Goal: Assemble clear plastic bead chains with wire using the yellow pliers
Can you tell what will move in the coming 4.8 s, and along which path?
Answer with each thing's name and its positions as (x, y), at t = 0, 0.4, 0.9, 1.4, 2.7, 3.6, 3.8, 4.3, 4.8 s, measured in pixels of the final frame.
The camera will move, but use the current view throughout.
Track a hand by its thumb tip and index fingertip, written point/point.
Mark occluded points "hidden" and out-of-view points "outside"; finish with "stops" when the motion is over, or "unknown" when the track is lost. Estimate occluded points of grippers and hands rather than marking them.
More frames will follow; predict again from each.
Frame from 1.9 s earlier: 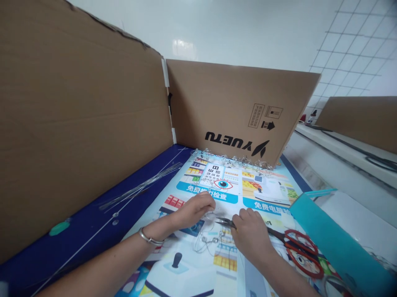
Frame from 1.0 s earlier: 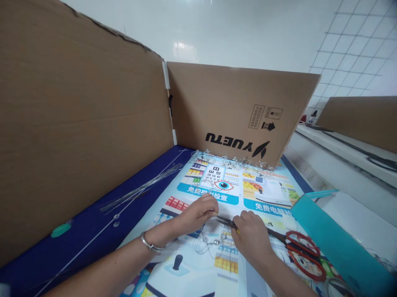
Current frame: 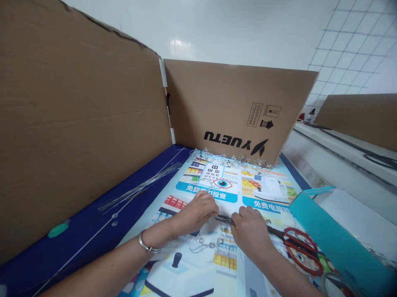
left hand: (214, 212)/(215, 216) (215, 212)/(216, 218) (214, 214)/(216, 220) (210, 207)/(212, 210) (209, 211)/(214, 213) (211, 204)/(212, 207) (213, 206)/(215, 210) (214, 206)/(216, 212) (212, 206)/(212, 210)
right hand: (236, 223)/(236, 224) (235, 224)/(235, 226) (235, 223)/(236, 226) (236, 222)/(239, 223) (247, 226)/(244, 230) (238, 221)/(241, 222) (236, 223)/(239, 225) (237, 223)/(240, 225) (241, 220)/(242, 222)

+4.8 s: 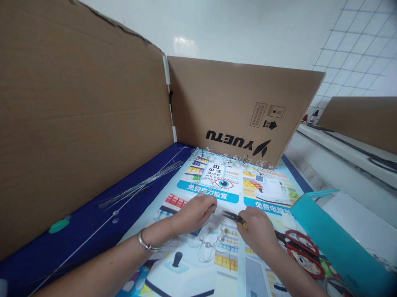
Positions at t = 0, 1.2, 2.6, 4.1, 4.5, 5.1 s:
yellow-handled pliers: (238, 219) (233, 221) (233, 223) (232, 225) (234, 220) (240, 213)
clear bead chain on wire: (210, 238) (211, 241) (210, 240) (208, 241) (209, 236) (214, 227)
left hand: (214, 207)/(214, 211) (211, 212)/(215, 215) (209, 213)/(215, 217) (216, 204)/(216, 212) (212, 200)/(213, 207) (208, 197)/(210, 202)
right hand: (242, 221)/(244, 224) (239, 224)/(240, 226) (237, 227)/(239, 230) (235, 227)/(238, 231) (237, 222)/(239, 226) (238, 214)/(240, 220)

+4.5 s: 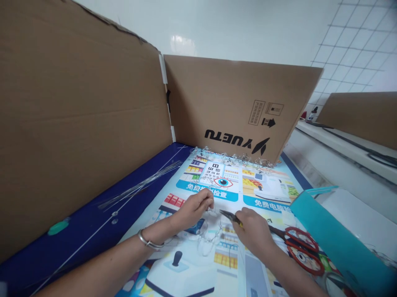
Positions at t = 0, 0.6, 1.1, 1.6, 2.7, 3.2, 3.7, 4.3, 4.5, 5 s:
yellow-handled pliers: (234, 218) (239, 211) (237, 214) (235, 214) (233, 216) (234, 217) (233, 219) (235, 222) stops
clear bead chain on wire: (208, 234) (214, 225) (210, 233) (205, 234) (208, 233) (208, 235) stops
left hand: (211, 198)/(212, 205) (207, 196)/(209, 200) (208, 206)/(208, 211) (183, 216)/(178, 221) (146, 248)/(160, 239) (197, 212)/(200, 217) (220, 207)/(223, 213) (216, 211)/(225, 217) (215, 212)/(223, 218) (214, 217)/(218, 218)
right hand: (237, 220)/(239, 224) (238, 212)/(240, 218) (235, 216)/(236, 217) (234, 216)/(235, 218) (234, 219)/(233, 219) (234, 219)/(233, 221) (234, 223)/(233, 223) (235, 226)/(236, 228) (236, 225)/(236, 226) (241, 221)/(240, 220)

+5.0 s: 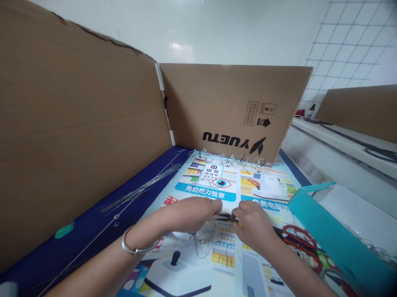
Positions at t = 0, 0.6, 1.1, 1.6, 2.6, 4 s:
yellow-handled pliers: (233, 219) (230, 216) (228, 216) (224, 216) stops
left hand: (209, 216)/(213, 218) (212, 199)/(213, 200) (204, 218)/(206, 212) (206, 214)/(206, 217) (207, 212)/(205, 218) (207, 218)/(209, 215)
right hand: (236, 220)/(236, 220) (235, 219)/(236, 221) (231, 219)/(232, 222) stops

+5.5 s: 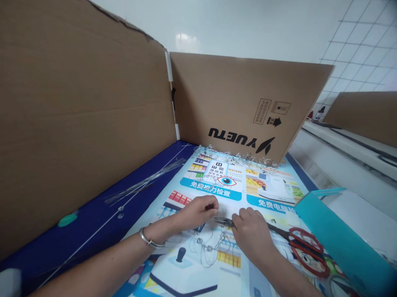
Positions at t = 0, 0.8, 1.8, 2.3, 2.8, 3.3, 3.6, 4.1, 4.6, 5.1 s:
clear bead chain on wire: (211, 240) (212, 242) (214, 237) (216, 235) (218, 238) stops

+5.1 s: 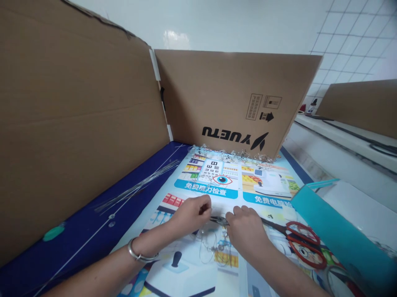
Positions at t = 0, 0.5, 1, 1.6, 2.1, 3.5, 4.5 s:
clear bead chain on wire: (215, 241) (214, 241) (214, 242) (212, 243) (211, 243) (206, 242) (204, 242)

